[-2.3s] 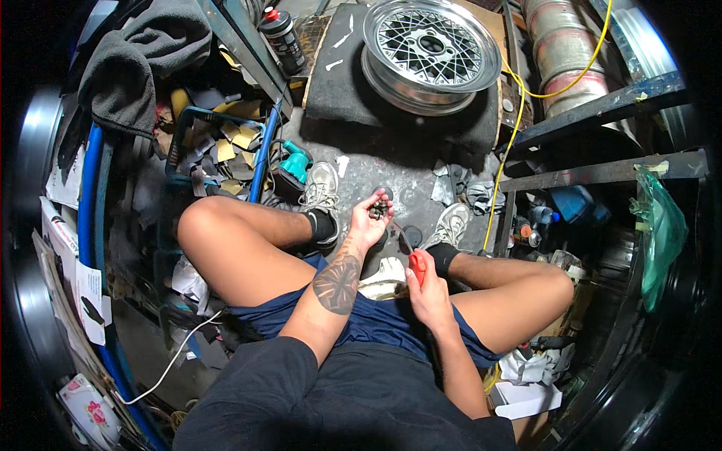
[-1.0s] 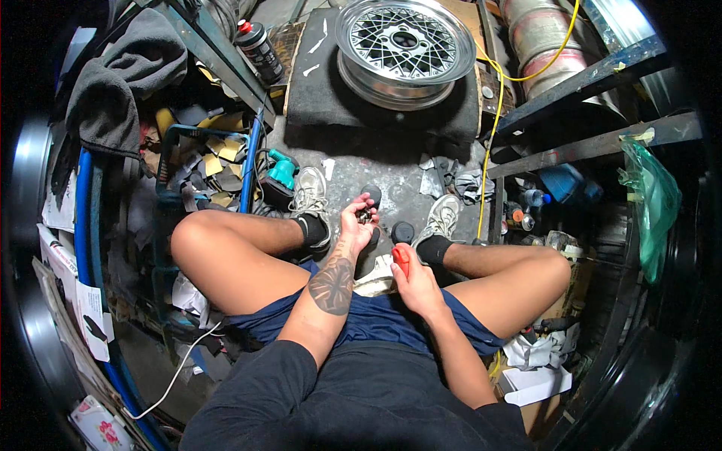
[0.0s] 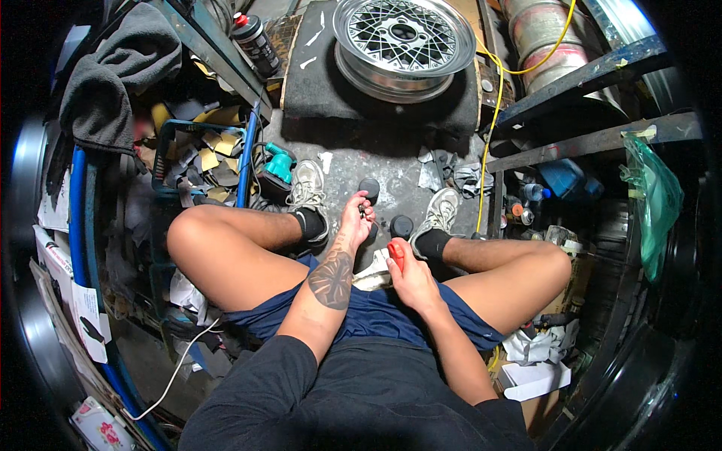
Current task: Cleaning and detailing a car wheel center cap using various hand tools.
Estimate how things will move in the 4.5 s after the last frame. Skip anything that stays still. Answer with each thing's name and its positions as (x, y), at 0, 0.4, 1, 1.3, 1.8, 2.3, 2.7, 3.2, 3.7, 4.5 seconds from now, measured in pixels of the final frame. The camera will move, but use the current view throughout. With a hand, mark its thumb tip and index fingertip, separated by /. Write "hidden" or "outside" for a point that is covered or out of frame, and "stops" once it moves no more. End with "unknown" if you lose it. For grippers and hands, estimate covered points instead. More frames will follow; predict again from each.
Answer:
red air blow gun: (396, 254) (385, 262) (396, 254) (395, 252) (394, 250) (391, 254) (406, 258) (391, 237) (382, 243) (387, 239)
left hand: (364, 198)/(365, 193) (367, 196)/(368, 192) (365, 196)/(369, 200) (369, 196)/(370, 200) (366, 199)/(372, 194) (361, 194)/(367, 194) (356, 198)/(362, 205) (364, 230)/(356, 232) stops

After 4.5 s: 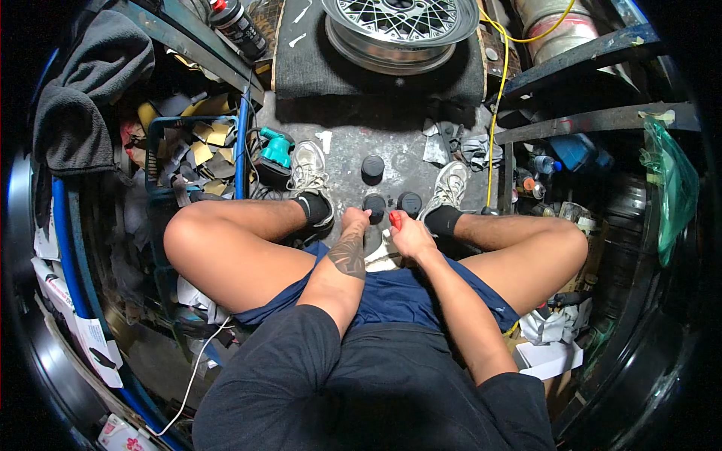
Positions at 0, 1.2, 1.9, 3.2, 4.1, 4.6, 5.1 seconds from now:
red air blow gun: (395, 219) (395, 176) (390, 183) (431, 211) (432, 215) (423, 213) (430, 208)
left hand: (370, 209)/(360, 215) (373, 190)/(374, 169) (377, 197)/(377, 171) (404, 214)/(402, 212) (401, 227)/(414, 206) stops
right hand: (394, 230)/(399, 215) (393, 184)/(399, 169) (391, 194)/(396, 179) (426, 220)/(437, 212) (428, 225)/(438, 219) (419, 222)/(427, 217) (426, 218)/(435, 212)

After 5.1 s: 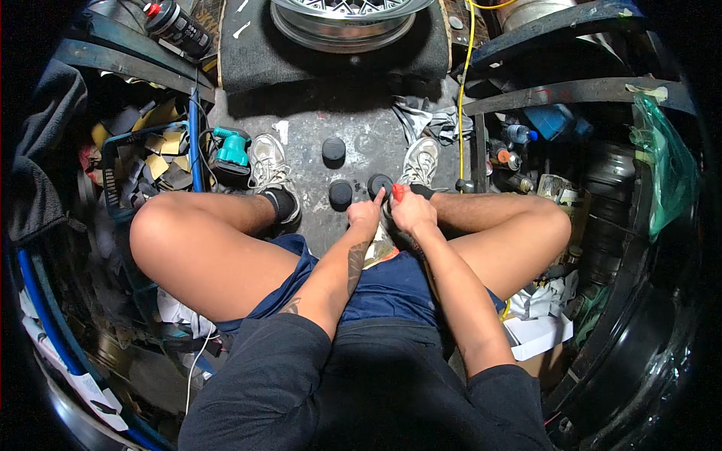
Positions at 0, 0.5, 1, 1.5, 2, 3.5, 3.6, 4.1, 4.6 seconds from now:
red air blow gun: (398, 192) (401, 193) (403, 194) (435, 312) (415, 280) stops
handful of small metal valve parts: hidden hidden hidden hidden (379, 208) (335, 311) (330, 309) (328, 305) (329, 303)
black wheel center cap: (380, 186) (380, 186) (380, 186) (377, 191) (428, 205) (396, 315) (391, 312) (383, 301) (384, 290)
left hand: (371, 211)/(382, 189) (371, 209)/(382, 184) (370, 212)/(379, 187) (369, 202)/(378, 176) (408, 234)/(411, 173) (380, 333)/(379, 268) (376, 330)/(374, 266) (370, 324)/(363, 261) (372, 314)/(367, 255)
right hand: (395, 201)/(405, 192) (400, 204)/(411, 193) (402, 202)/(413, 194) (441, 312)/(461, 282) (437, 250)/(473, 180) (404, 338)/(396, 316) (397, 330)/(396, 298) (391, 312)/(389, 291) (396, 308)/(392, 290)

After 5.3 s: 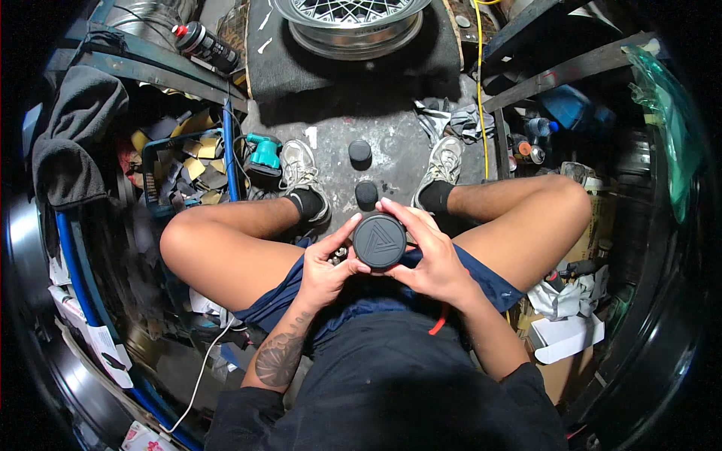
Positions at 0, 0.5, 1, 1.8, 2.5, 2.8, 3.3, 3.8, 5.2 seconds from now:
red air blow gun: (439, 322) (439, 322) (439, 322) (439, 322) (439, 322) (439, 322) (439, 322) (451, 293) (441, 239)
handful of small metal valve parts: (337, 256) hidden hidden hidden hidden hidden (334, 141) (375, 225) (383, 215)
black wheel center cap: (379, 240) (409, 91) (404, 12) outside (386, 6) (384, 37) (362, 89) (373, 190) (390, 182)
left hand: (371, 265)/(361, 218) (338, 197)/(353, 177) (372, 188)/(380, 185) (400, 183)/(396, 185) (426, 184)/(429, 182) (351, 67)/(371, 76) (326, 98)/(346, 122) (357, 196)/(376, 216) (369, 191)/(383, 202)
right hand: (382, 273)/(387, 203) (418, 122)/(420, 62) (405, 31)/outside (387, 17)/outside (396, 13)/(391, 1) (399, 45)/(393, 28) (450, 201)/(473, 169) (437, 307)/(451, 283) (438, 251)/(452, 232)

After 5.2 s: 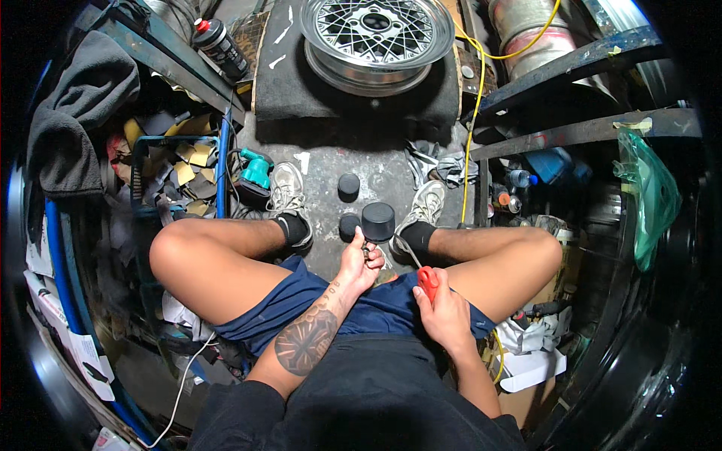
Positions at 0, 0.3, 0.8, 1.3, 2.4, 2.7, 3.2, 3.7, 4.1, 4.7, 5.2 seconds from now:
red air blow gun: (428, 282) (439, 281) (459, 287) (463, 283) (466, 286) (463, 290) (458, 290) (455, 290) (457, 287) (443, 315) (436, 327)
black wheel center cap: (378, 221) (374, 221) (385, 224) (393, 227) (397, 232) (398, 233) (399, 234) (400, 235) (401, 235) (392, 224) (374, 218)
left hand: (357, 227)/(369, 239) (352, 223)/(368, 233) (368, 220)/(372, 232) (377, 226)/(376, 235) (366, 219)/(381, 231) (369, 218)/(384, 228) (372, 219)/(385, 231) (374, 219)/(385, 235) (375, 219)/(386, 233) (361, 212)/(382, 223) (359, 215)/(373, 225)
right hand: (420, 290)/(434, 274) (429, 289)/(442, 271) (449, 296)/(459, 280) (453, 291)/(463, 276) (454, 291)/(466, 277) (453, 297)/(464, 279) (447, 299)/(459, 280) (446, 300)/(459, 280) (448, 297)/(462, 280) (431, 325)/(443, 304) (435, 344)/(452, 332)

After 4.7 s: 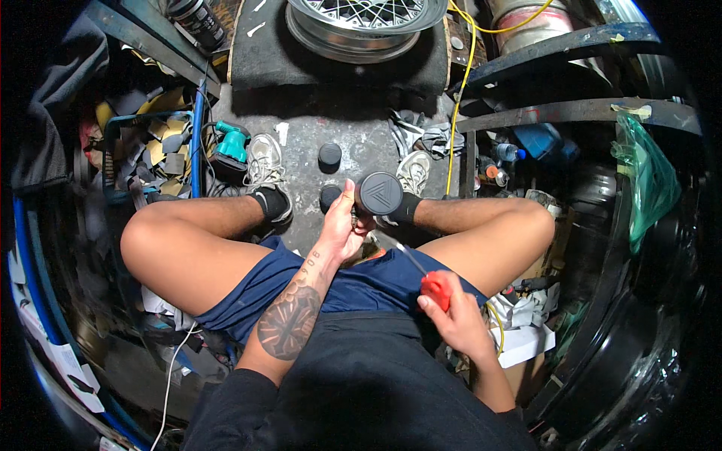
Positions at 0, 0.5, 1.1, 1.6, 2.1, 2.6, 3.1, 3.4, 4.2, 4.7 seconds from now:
handful of small metal valve parts: (355, 221) (342, 218) (296, 253) (334, 287) (338, 301) (343, 301) (335, 304) (338, 307) stops
black wheel center cap: (379, 194) (360, 188) (318, 212) (374, 259) (384, 277) (386, 272) (375, 272) stops
thin metal blade: hidden hidden hidden hidden hidden (501, 291) (469, 272) (460, 286) (456, 292) (449, 303)
left hand: (345, 182)/(368, 194) (343, 185)/(359, 196) (281, 203)/(313, 200) (327, 230)/(364, 242) (329, 244)/(367, 259) (326, 242)/(365, 249) (316, 249)/(352, 247) (315, 253)/(352, 253) (314, 261)/(351, 260) (313, 259)/(351, 259)
right hand: (424, 301)/(435, 278) (428, 320)/(444, 307) (540, 249)/(543, 251) (543, 247)/(547, 248) (546, 248)/(556, 248) (514, 307)/(491, 252) (445, 276)/(465, 257) (434, 278)/(459, 267) (428, 281)/(457, 276) (422, 288)/(450, 284)

